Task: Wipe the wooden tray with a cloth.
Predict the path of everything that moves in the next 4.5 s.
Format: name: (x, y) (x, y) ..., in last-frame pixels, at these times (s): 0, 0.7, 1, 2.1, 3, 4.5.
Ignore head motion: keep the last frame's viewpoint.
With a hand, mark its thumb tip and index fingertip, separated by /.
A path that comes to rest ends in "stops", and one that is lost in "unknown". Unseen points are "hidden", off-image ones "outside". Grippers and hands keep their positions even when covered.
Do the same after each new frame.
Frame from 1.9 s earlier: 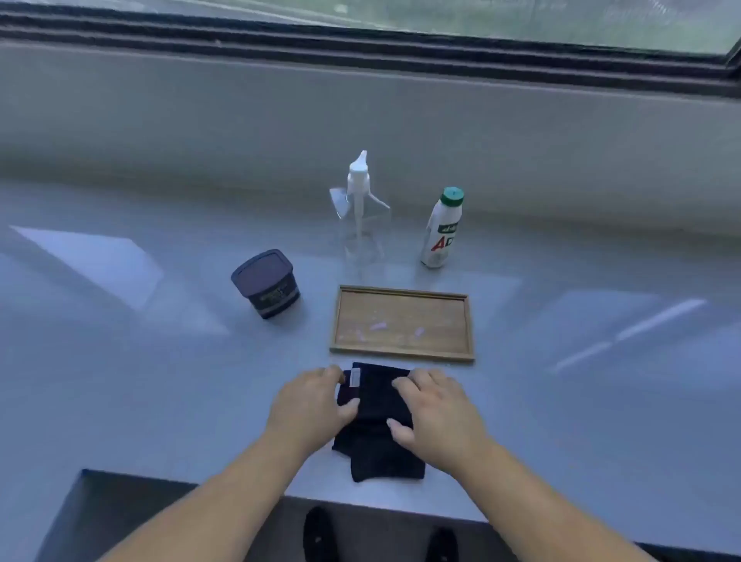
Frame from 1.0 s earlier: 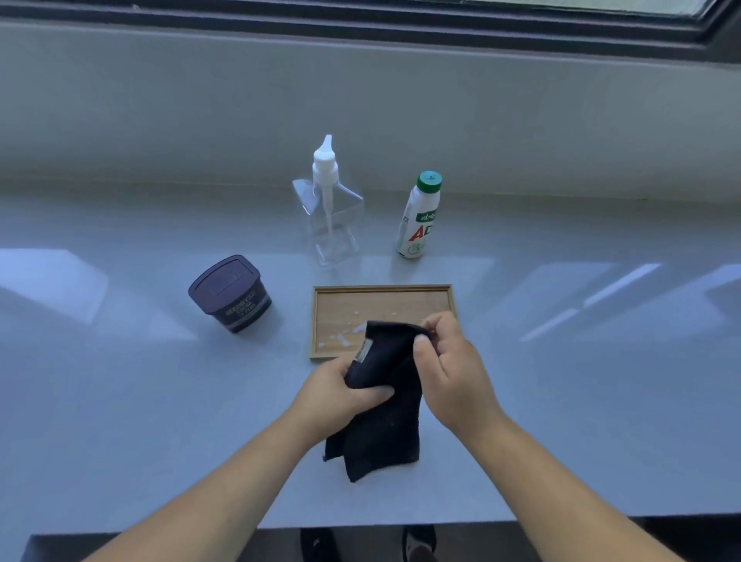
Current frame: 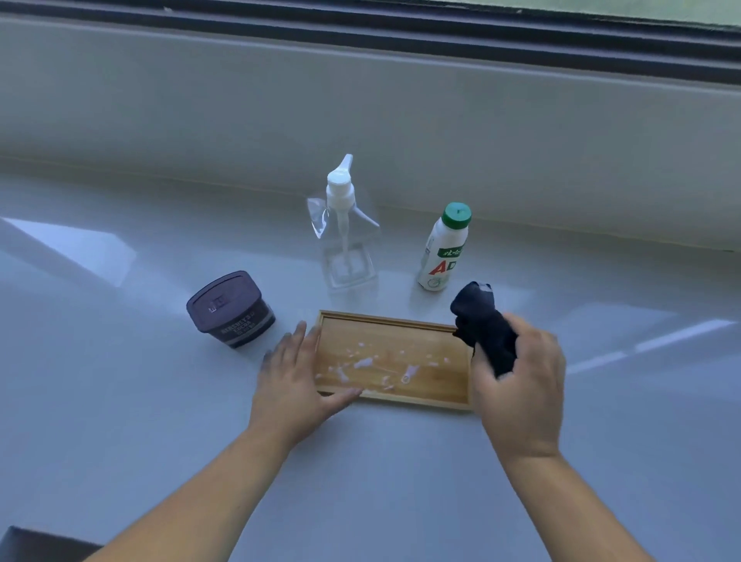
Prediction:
dark navy cloth: (486, 327) (347, 343) (429, 345) (337, 355) (339, 361) (358, 328)
left hand: (358, 388)/(315, 325) (343, 381)/(317, 323) (356, 390)/(313, 322) (347, 389)/(319, 325) (352, 385)/(314, 324) (353, 381)/(320, 326)
right hand: (484, 353)/(492, 322) (334, 372)/(340, 362) (419, 354)/(429, 352) (331, 371)/(320, 366) (347, 377)/(340, 356) (364, 336)/(357, 324)

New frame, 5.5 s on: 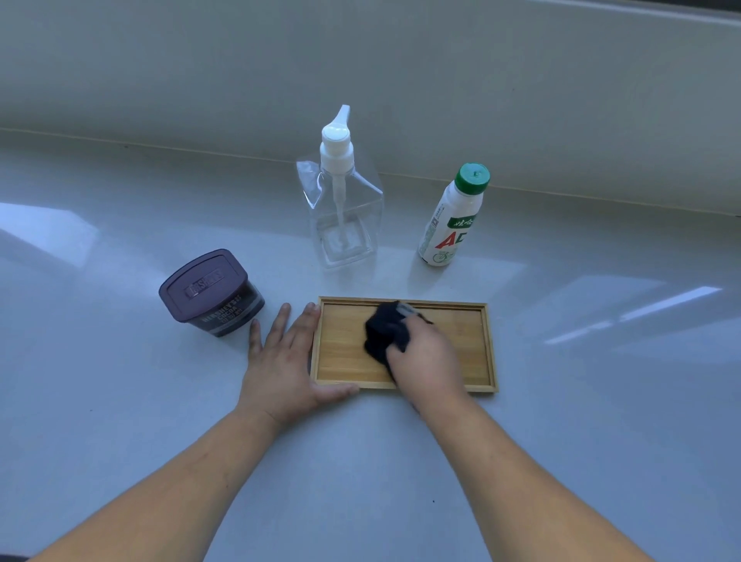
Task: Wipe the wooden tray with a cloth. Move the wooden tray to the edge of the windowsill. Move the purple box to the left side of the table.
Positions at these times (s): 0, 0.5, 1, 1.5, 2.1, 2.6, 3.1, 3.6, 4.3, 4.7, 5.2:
dark navy cloth: (388, 331) (383, 378) (394, 487) (359, 447) stops
wooden tray: (361, 345) (361, 345) (361, 345) (400, 346) (538, 335) (577, 266) (568, 229) (559, 223) stops
purple lidded box: (211, 292) (211, 292) (211, 292) (211, 292) (211, 292) (211, 292) (211, 292) (211, 292) (211, 292) (211, 292) (245, 285)
left hand: (357, 385)/(311, 304) (385, 405)/(376, 340) (370, 467)/(351, 470) (339, 340)/(324, 357) (487, 338)/(474, 326) (551, 267)/(519, 258) (547, 220)/(502, 211) (535, 216)/(493, 208) (583, 250)/(551, 235) (396, 324)/(379, 338) (232, 297)/(191, 245)
right hand: (397, 346)/(396, 327) (395, 363)/(390, 369) (418, 460)/(421, 444) (497, 351)/(495, 347) (671, 359)/(649, 359) (707, 265)/(682, 280) (682, 227)/(669, 246) (670, 216)/(657, 236) (664, 247)/(668, 235) (471, 318)/(456, 312) (281, 267)/(270, 288)

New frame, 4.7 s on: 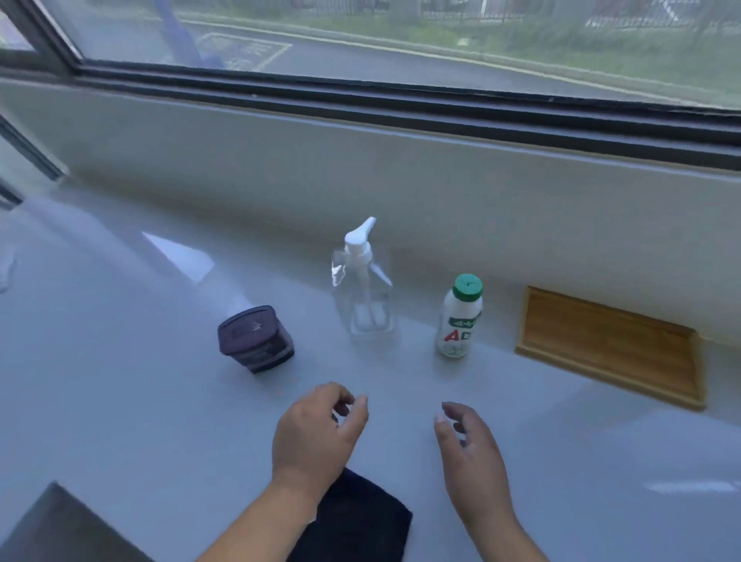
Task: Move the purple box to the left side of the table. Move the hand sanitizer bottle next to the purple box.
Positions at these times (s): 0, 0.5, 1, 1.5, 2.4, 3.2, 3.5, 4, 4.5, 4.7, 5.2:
purple lidded box: (256, 338) (281, 334) (250, 336) (12, 389) outside hidden hidden hidden hidden hidden outside
clear pump sanitizer bottle: (364, 286) (364, 286) (364, 286) (364, 286) (364, 286) (364, 286) (364, 286) (364, 288) (219, 282) (31, 315) outside
left hand: (364, 400)/(352, 409) (258, 345)/(247, 299) (222, 351)/(205, 331) outside outside outside (175, 352)/(180, 311) (360, 307)/(341, 235) (212, 297)/(183, 244) (26, 341)/outside outside
right hand: (441, 415)/(439, 406) (300, 329)/(296, 343) (261, 339)/(259, 348) (3, 384)/(4, 401) outside outside (229, 370)/(271, 351) (371, 330)/(397, 314) (244, 320)/(257, 299) (85, 352)/(103, 328) outside

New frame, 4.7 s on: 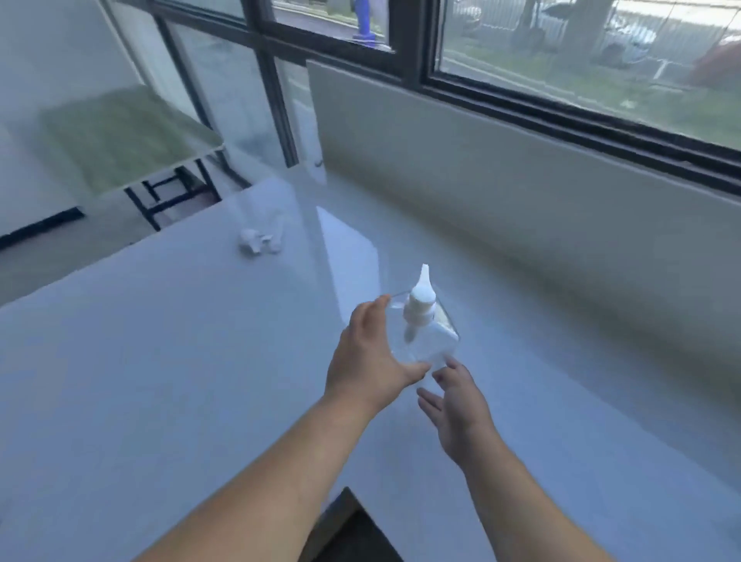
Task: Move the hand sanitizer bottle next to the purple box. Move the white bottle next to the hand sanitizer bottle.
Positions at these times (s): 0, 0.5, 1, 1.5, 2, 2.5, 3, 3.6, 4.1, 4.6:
clear pump sanitizer bottle: (419, 329) outside outside outside outside stops
white bottle with green cap: outside outside outside outside outside outside outside outside (530, 352) (34, 392)
left hand: (429, 361)/(386, 294) outside outside outside outside (409, 435)/(396, 394) outside outside (549, 368)/(531, 343) (38, 403)/(18, 391)
right hand: (437, 379)/(442, 354) (14, 445)/(36, 415) outside outside (33, 430)/(39, 422) (458, 441)/(467, 418) outside outside (568, 365)/(531, 366) (92, 379)/(93, 396)

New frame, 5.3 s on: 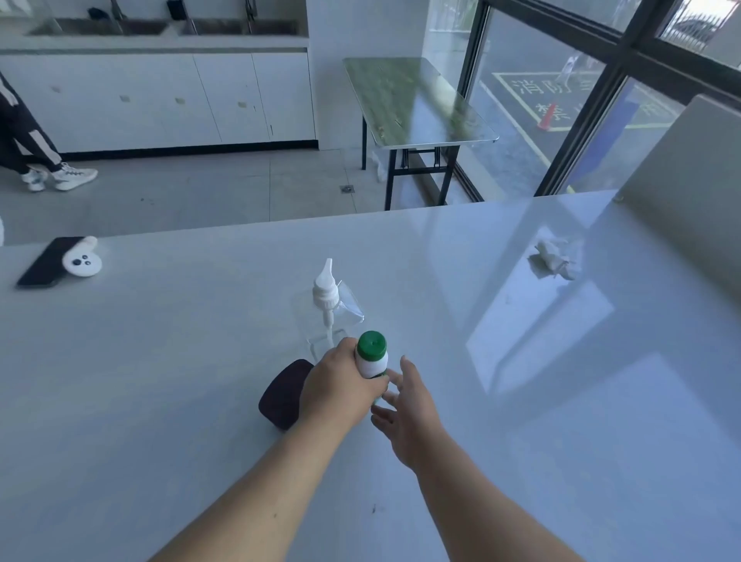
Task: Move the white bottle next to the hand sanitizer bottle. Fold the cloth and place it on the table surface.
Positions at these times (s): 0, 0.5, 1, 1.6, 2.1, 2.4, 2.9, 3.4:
white bottle with green cap: (372, 362) (368, 367) (368, 379) hidden hidden hidden hidden hidden
left hand: (387, 372)/(366, 360) (384, 378)/(362, 359) (382, 423)/(368, 425) outside outside outside outside outside
right hand: (400, 361)/(378, 372) (395, 364)/(378, 375) (417, 397)/(413, 395) outside outside outside outside outside

